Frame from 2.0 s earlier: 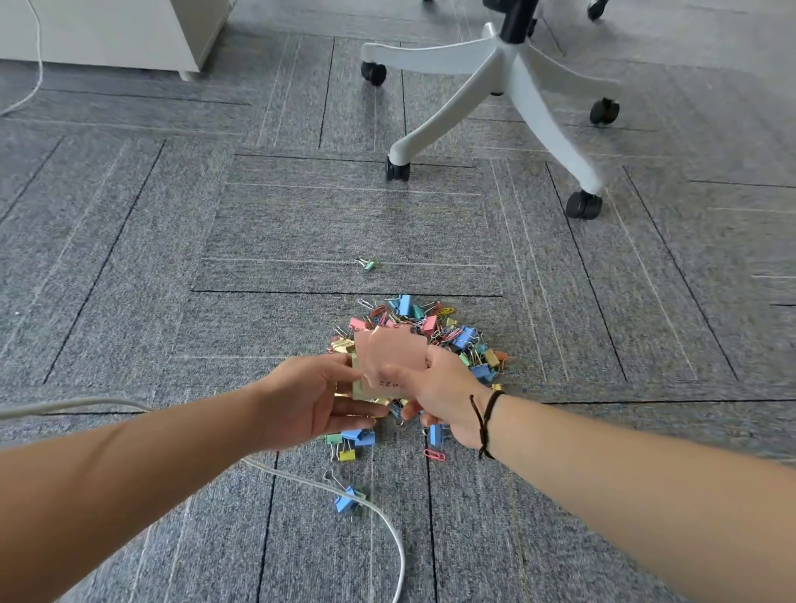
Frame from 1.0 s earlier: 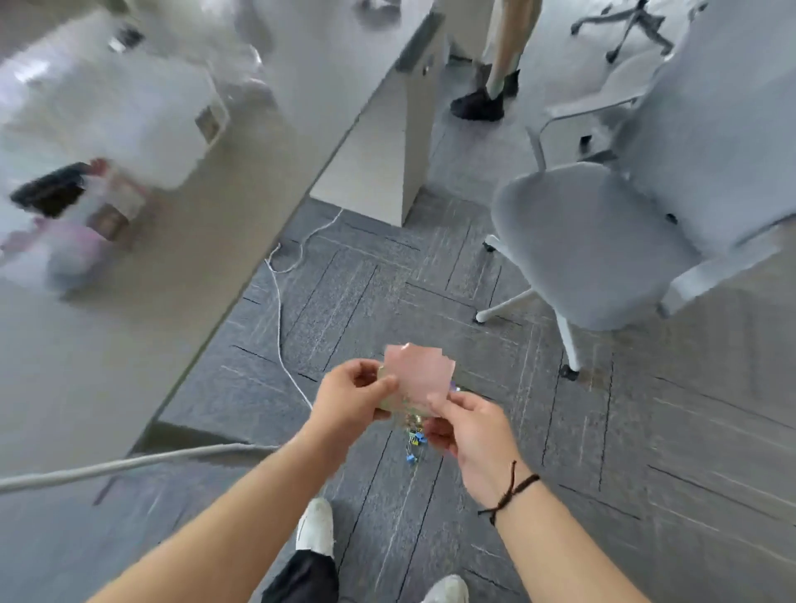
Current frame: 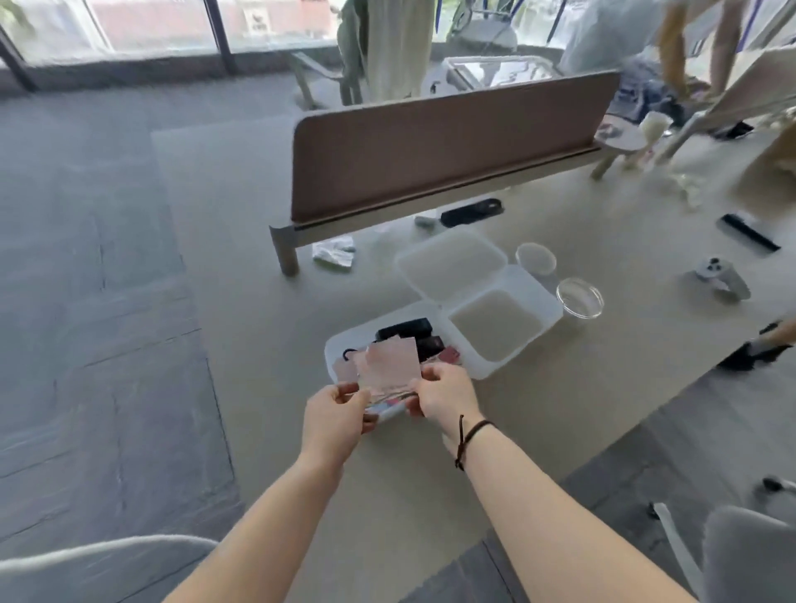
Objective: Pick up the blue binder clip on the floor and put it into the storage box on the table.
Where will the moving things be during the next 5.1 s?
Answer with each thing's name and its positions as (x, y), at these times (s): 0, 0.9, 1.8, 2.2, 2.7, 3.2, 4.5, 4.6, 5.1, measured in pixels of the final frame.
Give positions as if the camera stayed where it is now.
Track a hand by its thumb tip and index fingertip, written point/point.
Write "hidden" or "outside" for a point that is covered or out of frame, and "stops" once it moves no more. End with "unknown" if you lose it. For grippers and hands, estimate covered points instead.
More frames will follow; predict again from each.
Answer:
left hand: (364, 393)/(363, 391) (463, 420)/(472, 421) outside outside outside outside outside outside outside
right hand: (416, 389)/(403, 384) (530, 478)/(517, 466) outside outside outside outside outside outside outside

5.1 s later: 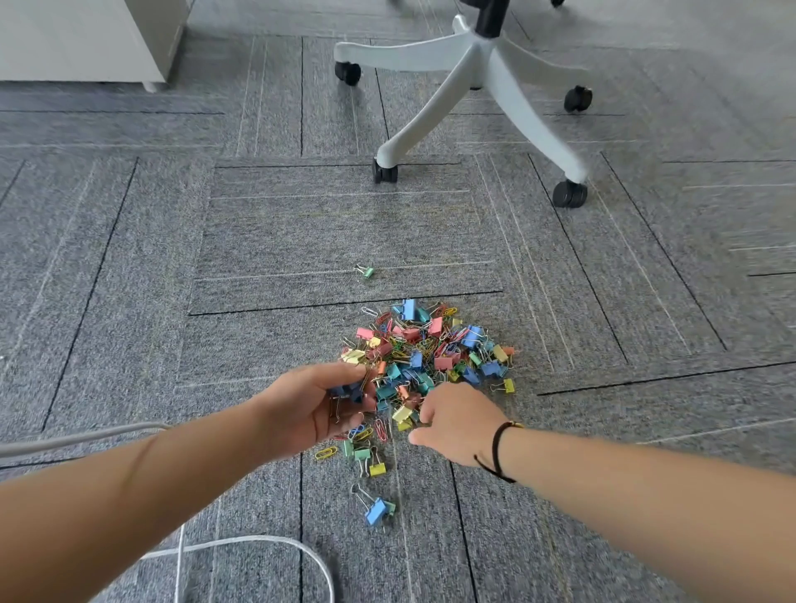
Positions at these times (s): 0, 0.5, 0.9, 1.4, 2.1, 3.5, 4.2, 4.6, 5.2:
bunch of mostly blue binder clips: (347, 393) (346, 389) (348, 395) (337, 392) (356, 392) (331, 382) (332, 382) (351, 388) (349, 388)
left hand: (367, 381)/(373, 385) (352, 356)/(375, 378) (360, 358)/(388, 381) (364, 371)/(373, 380) (361, 340)/(389, 376) (315, 318)/(360, 356) (318, 317)/(361, 356) (342, 321)/(380, 367) (361, 355)/(389, 367)
right hand: (412, 433)/(444, 442) (416, 409)/(425, 415) (398, 343)/(399, 355) (417, 386)/(426, 364) (409, 361)/(410, 345) (414, 369)/(408, 344) (421, 376)/(424, 379) (392, 368)/(400, 368) (419, 343)/(423, 345)

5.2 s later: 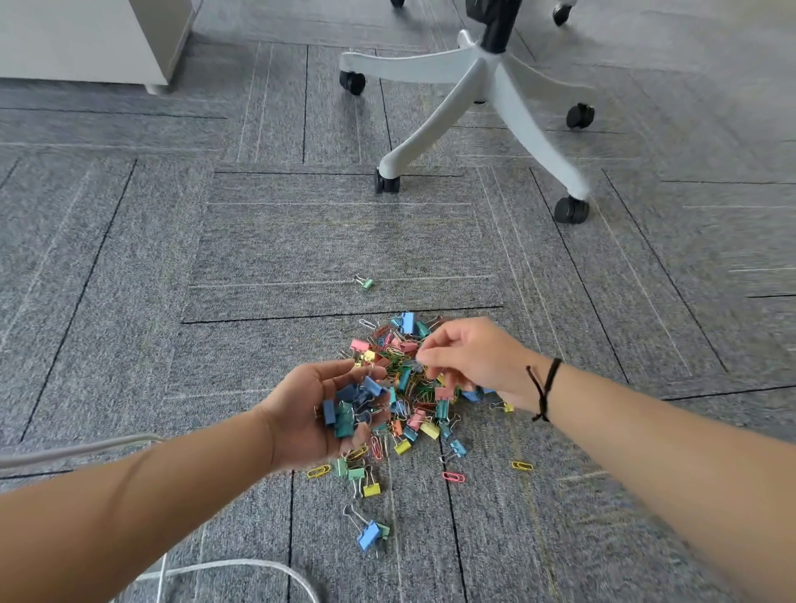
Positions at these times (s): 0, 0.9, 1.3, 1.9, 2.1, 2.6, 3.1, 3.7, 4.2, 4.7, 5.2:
bunch of mostly blue binder clips: (347, 408) (364, 404) (364, 410) (356, 401) (356, 400) (356, 403) (355, 403) (357, 404) (359, 410) (362, 405) (366, 403)
left hand: (359, 371)/(388, 383) (379, 366)/(404, 381) (381, 361)/(408, 392) (372, 353)/(395, 380) (370, 355)/(394, 380) (381, 363)/(394, 383) (375, 357)/(385, 383) (378, 355)/(392, 387) (369, 351)/(400, 390) (372, 366)/(398, 382) (371, 360)/(404, 382)
right hand: (419, 360)/(423, 362) (485, 351)/(487, 361) (487, 358)/(490, 375) (384, 384)/(392, 394) (388, 366)/(393, 378) (499, 376)/(511, 375) (458, 384)/(489, 376) (489, 395)/(486, 390) (372, 374)/(363, 363) (401, 355)/(389, 358) (462, 392)/(475, 384)

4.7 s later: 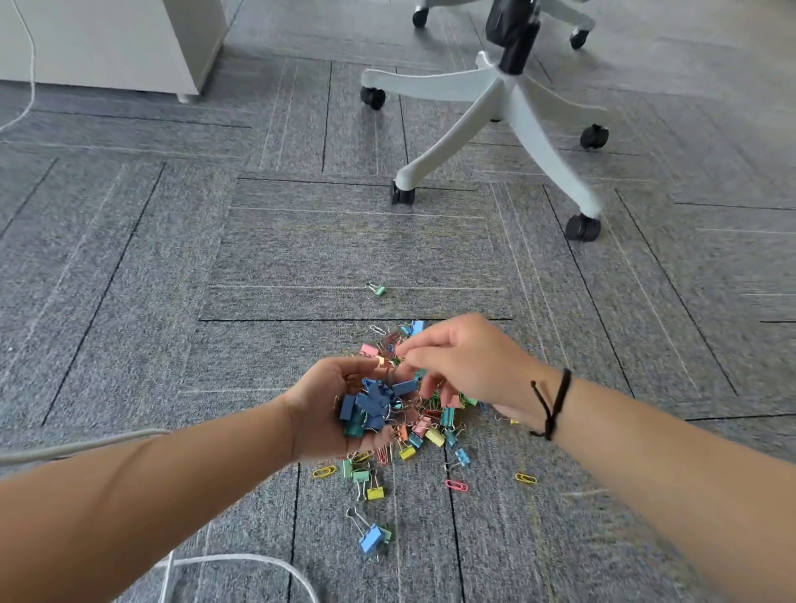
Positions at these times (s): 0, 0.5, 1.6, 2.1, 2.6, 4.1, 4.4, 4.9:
bunch of mostly blue binder clips: (371, 407) (373, 406) (366, 408) (371, 409) (367, 405) (352, 393) (352, 397) (357, 402)
left hand: (382, 369)/(407, 387) (381, 363)/(412, 387) (373, 387)/(407, 390) (374, 354)/(411, 390) (379, 363)/(407, 385) (359, 352)/(385, 373) (359, 355)/(386, 378) (362, 360)/(398, 386)
right hand: (411, 359)/(399, 362) (468, 401)/(482, 394) (467, 415)/(454, 406) (448, 363)/(442, 362) (402, 379)/(395, 360) (461, 405)/(457, 399) (429, 416)/(428, 412) (444, 419)/(443, 415)

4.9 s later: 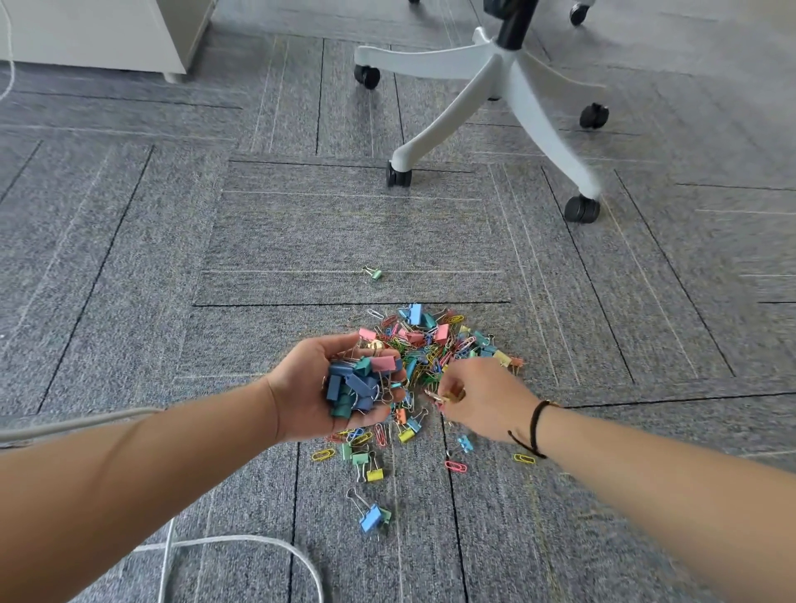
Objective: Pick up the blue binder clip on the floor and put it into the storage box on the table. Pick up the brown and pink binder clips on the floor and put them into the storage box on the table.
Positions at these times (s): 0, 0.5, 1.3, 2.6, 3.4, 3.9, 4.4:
left hand: (359, 342)/(395, 367) (364, 345)/(398, 369) (363, 326)/(403, 351) unknown
right hand: (442, 400)/(441, 397) (363, 359)/(360, 343) (457, 281)/(452, 302) unknown

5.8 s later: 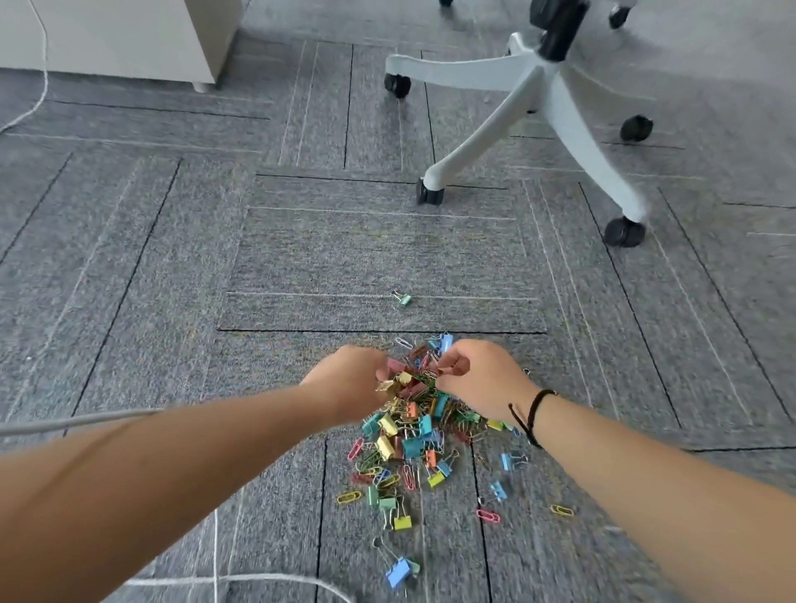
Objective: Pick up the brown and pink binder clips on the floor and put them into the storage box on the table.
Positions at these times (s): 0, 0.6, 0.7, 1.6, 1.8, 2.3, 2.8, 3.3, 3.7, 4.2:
yellow-brown binder clip: (388, 384) (346, 346) (349, 351) (338, 375) (333, 375) (331, 374) (328, 372) (325, 371) (312, 370) (343, 362)
large pink binder clip: hidden hidden (423, 379) (492, 394) (484, 395) (501, 406) (480, 398) (480, 393) (480, 389) (480, 384)
yellow-brown binder clip: hidden hidden (402, 382) (402, 382) (402, 382) (402, 382) (402, 382) (398, 378) (426, 374) (469, 369)
left hand: (385, 392)/(390, 378) (341, 380)/(372, 353) (339, 387)/(375, 352) (377, 342)/(354, 369) (372, 358)/(364, 372) (403, 386)/(383, 368) (378, 381)/(370, 392) (343, 335)/(374, 366) (318, 323)/(362, 362) (357, 316)/(384, 355)
right hand: (436, 377)/(438, 368) (414, 383)/(401, 377) (413, 382)/(408, 379) (464, 397)/(457, 362) (471, 408)/(449, 375) (464, 383)/(466, 384) (448, 370)/(445, 377) (396, 367)/(411, 369) (383, 377)/(399, 381) (466, 332)/(454, 357)

